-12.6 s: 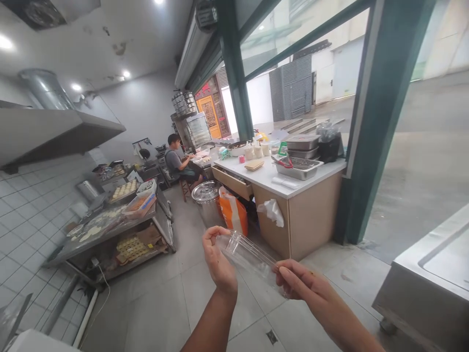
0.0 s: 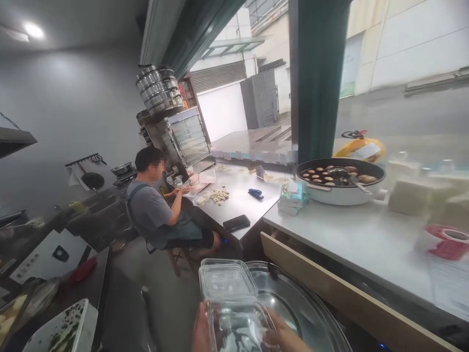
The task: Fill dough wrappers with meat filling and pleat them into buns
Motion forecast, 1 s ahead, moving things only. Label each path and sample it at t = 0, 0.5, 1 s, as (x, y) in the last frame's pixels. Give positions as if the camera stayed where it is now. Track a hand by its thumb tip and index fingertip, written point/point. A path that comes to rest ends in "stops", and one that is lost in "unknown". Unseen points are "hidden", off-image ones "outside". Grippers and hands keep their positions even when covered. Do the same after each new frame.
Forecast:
clear plastic clamshell container: (233, 305) (232, 215) (238, 199)
left hand: (201, 303)/(207, 299) (210, 213)/(216, 215) (199, 206)/(202, 210)
right hand: (268, 340)/(250, 306) (244, 220)/(247, 215) (242, 202)/(250, 201)

